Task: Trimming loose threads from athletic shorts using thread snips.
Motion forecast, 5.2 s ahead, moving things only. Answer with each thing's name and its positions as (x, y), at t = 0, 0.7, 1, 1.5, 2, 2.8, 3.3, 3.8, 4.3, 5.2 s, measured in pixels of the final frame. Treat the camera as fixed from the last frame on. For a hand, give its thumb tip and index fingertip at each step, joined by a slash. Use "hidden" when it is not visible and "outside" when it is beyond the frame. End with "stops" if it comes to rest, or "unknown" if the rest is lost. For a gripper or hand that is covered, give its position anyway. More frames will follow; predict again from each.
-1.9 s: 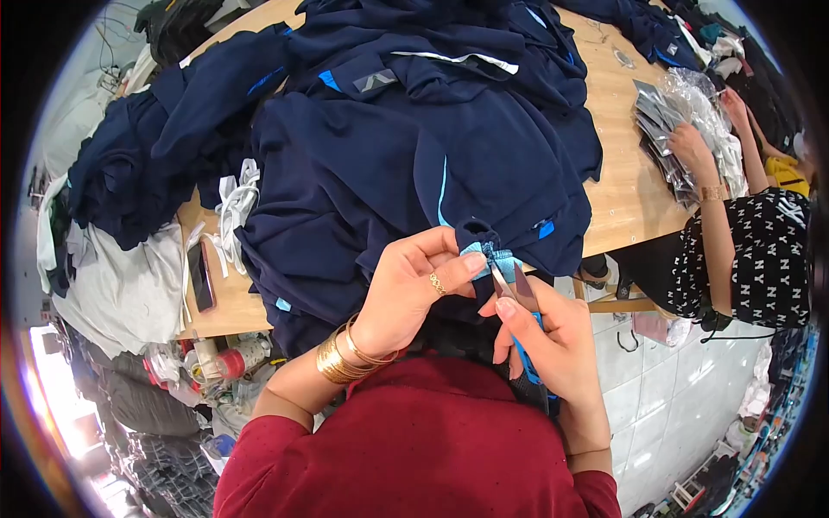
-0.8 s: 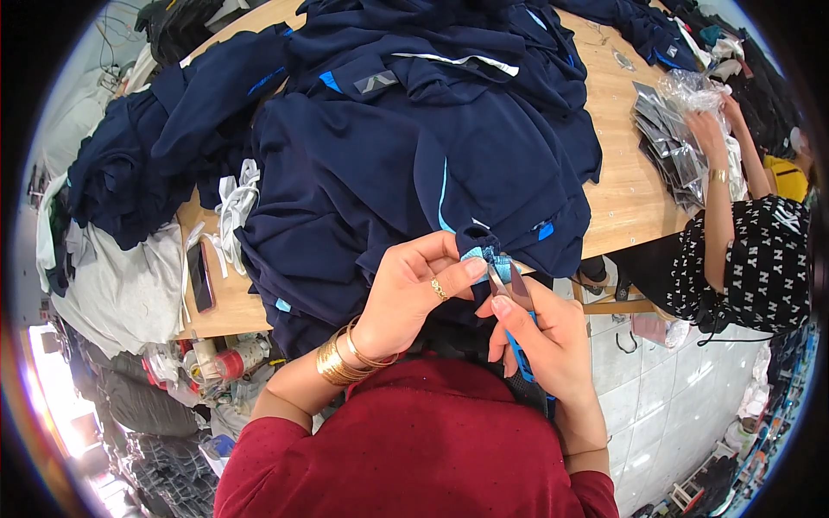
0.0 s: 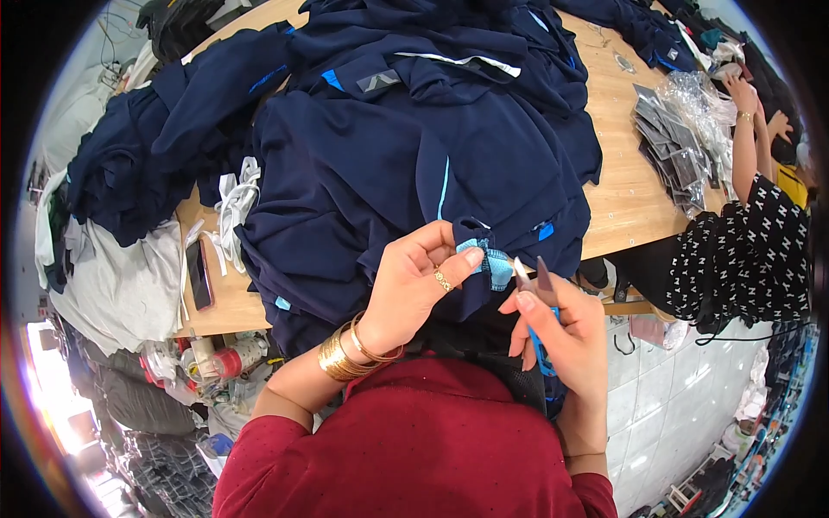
navy athletic shorts with light blue stripes: (421, 185) (423, 185) (422, 185) (422, 185) (423, 186) (422, 186) (340, 196) (312, 206) (348, 193) (349, 201)
blue-handled thread snips: (538, 300) (534, 299) (516, 298) (518, 295) (528, 300) (564, 283) (563, 258) (400, 271) (526, 214) (531, 213)
left hand: (474, 252)/(472, 255) (476, 245)/(477, 254) (476, 249)/(475, 259) (479, 256)/(477, 263) (478, 253)/(473, 260) (468, 245)/(477, 252) (215, 214)/(212, 204) (246, 157)/(256, 151) (299, 150)/(288, 129) (302, 204)/(316, 174)
right hand: (522, 293)/(511, 306) (520, 295)/(507, 304) (502, 296)/(490, 307) (504, 293)/(490, 306) (512, 297)/(499, 311) (548, 275)/(532, 282) (529, 254)/(522, 244) (370, 277)/(393, 244) (493, 214)/(490, 211) (514, 193)/(519, 212)

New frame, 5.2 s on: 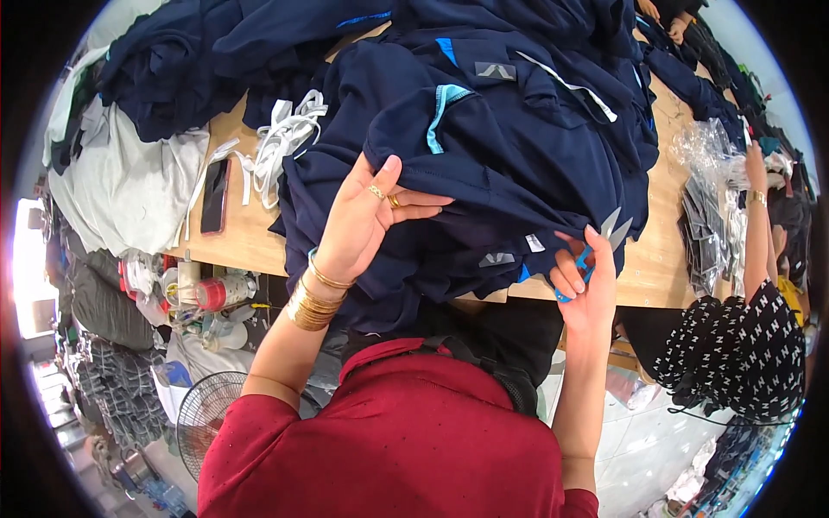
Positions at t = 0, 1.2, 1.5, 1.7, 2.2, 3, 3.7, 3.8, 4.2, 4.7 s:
blue-handled thread snips: (596, 251) (607, 277) (546, 284) (542, 279) (540, 277) (570, 269) (553, 285) (553, 285) (552, 285) (545, 289)
left hand: (389, 160)/(409, 135) (498, 247)/(495, 233) (498, 249)/(500, 238) (500, 254)/(501, 243) (501, 257)/(504, 246) (501, 256)/(504, 240) (499, 262)/(501, 238) stops
right hand: (588, 228)/(586, 246) (578, 277)/(586, 253) (519, 289)/(547, 267) (519, 281)/(545, 263) (519, 278)/(542, 268) (551, 274)/(560, 259) (529, 284)/(560, 271) unknown

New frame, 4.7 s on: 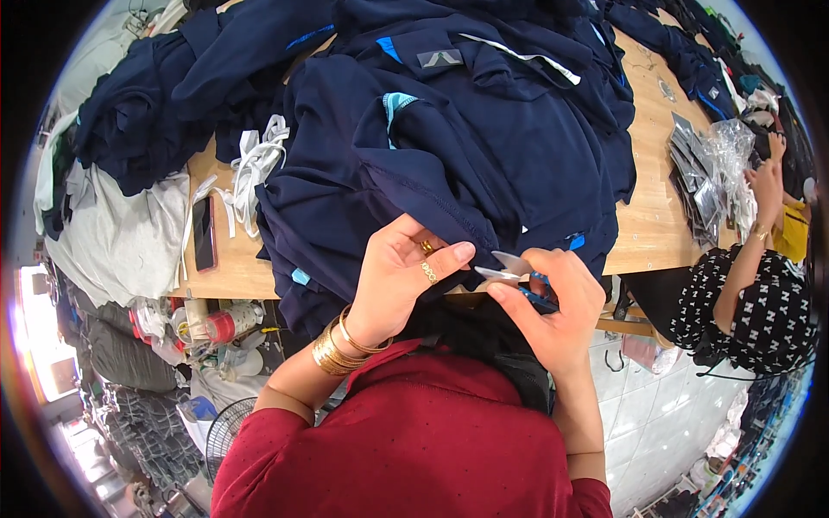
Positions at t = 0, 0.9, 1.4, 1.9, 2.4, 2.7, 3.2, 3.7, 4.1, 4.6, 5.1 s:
blue-handled thread snips: (521, 276) (530, 266) (529, 264) (526, 264) (532, 268) (527, 271) (522, 267) (523, 273) (519, 270) (521, 261) (550, 211)
left hand: (464, 254)/(462, 225) (467, 252)/(465, 223) (467, 252)/(465, 223) (468, 251)/(465, 224) (468, 251)/(466, 222) (467, 252)/(464, 221) (470, 255)/(467, 228) (466, 255)/(467, 228) (467, 255)/(467, 228) (468, 260)/(461, 213) (391, 227)/(385, 191)
right hand: (495, 283)/(525, 260) (507, 268)/(536, 249) (506, 266)/(536, 247) (501, 270)/(532, 248) (506, 271)/(536, 250) (501, 275)/(526, 257) (499, 269)/(521, 256) (501, 275)/(524, 262) (500, 271)/(522, 258) (503, 265)/(525, 251) (523, 214)/(525, 202)

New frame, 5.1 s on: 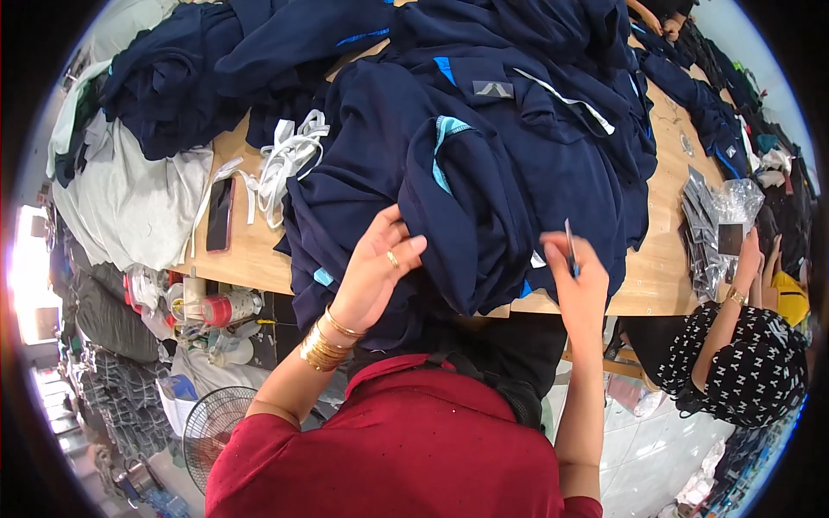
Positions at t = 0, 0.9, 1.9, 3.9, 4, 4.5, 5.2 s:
navy athletic shorts with light blue stripes: (427, 188) (456, 193) (468, 191) (534, 231) (533, 231) (531, 232) (510, 237)
blue-handled thread snips: (571, 251) (632, 285) (656, 223) (557, 297) (553, 294) (551, 295) (645, 251)
left hand: (427, 244)/(423, 208) (348, 229)/(349, 201) (362, 256)/(358, 245) (512, 279)/(511, 266) (512, 281)/(511, 268) (508, 283)/(507, 270) (391, 201)/(436, 200)
right hand: (546, 250)/(549, 239) (614, 269)/(620, 261) (630, 210)/(633, 214) (536, 299)/(560, 286) (532, 297)/(558, 284) (529, 298)/(554, 284) (623, 239)/(644, 221)

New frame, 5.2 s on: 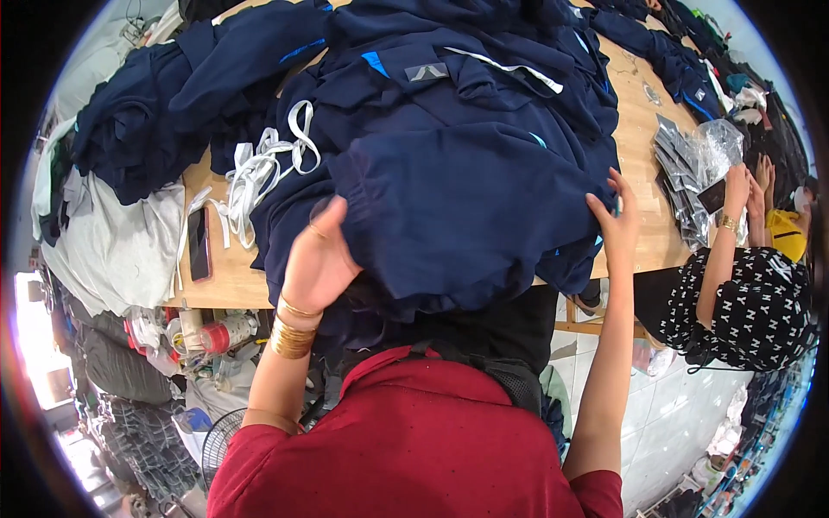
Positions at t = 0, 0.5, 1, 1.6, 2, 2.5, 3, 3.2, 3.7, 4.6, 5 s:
navy athletic shorts with light blue stripes: (466, 214) (477, 97) (449, 135) (446, 156) (446, 164) (446, 164) (456, 173) stops
blue-handled thread snips: (618, 205) (763, 136) (619, 246) (597, 291) (616, 260) (595, 251) (621, 286) (604, 286) (473, 240) (503, 252) (503, 251)
left hand: (335, 200)/(383, 191) (193, 23)/outside (329, 183)/(331, 152) (306, 200)/(319, 186) (300, 163)/(312, 163) (329, 157)/(338, 153) (323, 206)/(330, 203) (334, 213)/(333, 203) (432, 243)/(435, 231) (453, 248)/(456, 246) (452, 244)/(457, 242)
right hand: (593, 195)/(612, 174) (749, 94)/(751, 97) (603, 242)/(606, 238) (582, 292)/(584, 284) (596, 254)/(606, 241) (585, 243)/(592, 233) (610, 286)/(611, 275) (599, 289)/(599, 275) (467, 246)/(472, 230) (493, 253)/(507, 241) unknown

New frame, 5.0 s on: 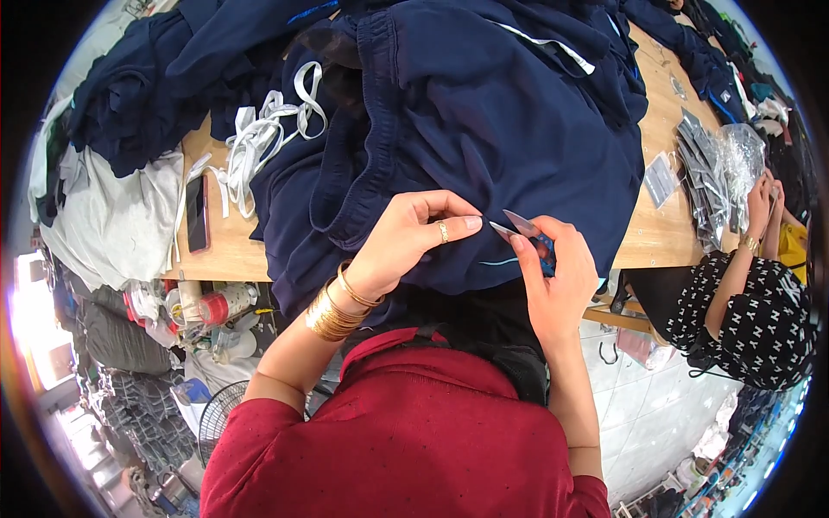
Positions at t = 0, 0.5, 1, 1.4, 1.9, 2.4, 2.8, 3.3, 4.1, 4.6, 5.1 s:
blue-handled thread snips: (527, 236) (527, 234) (531, 244) (518, 245) (519, 246) (519, 243) (523, 243) (521, 243) (632, 239) (621, 255) (623, 256)
left hand: (472, 224)/(478, 222) (475, 223)/(480, 221) (476, 220)/(479, 220) (475, 224)/(479, 224) (475, 219)/(480, 220) (474, 220)/(480, 221) (473, 220)/(479, 220) (475, 222)/(482, 221) (354, 154)/(347, 143) (379, 156)/(388, 166) (380, 166)/(387, 170)

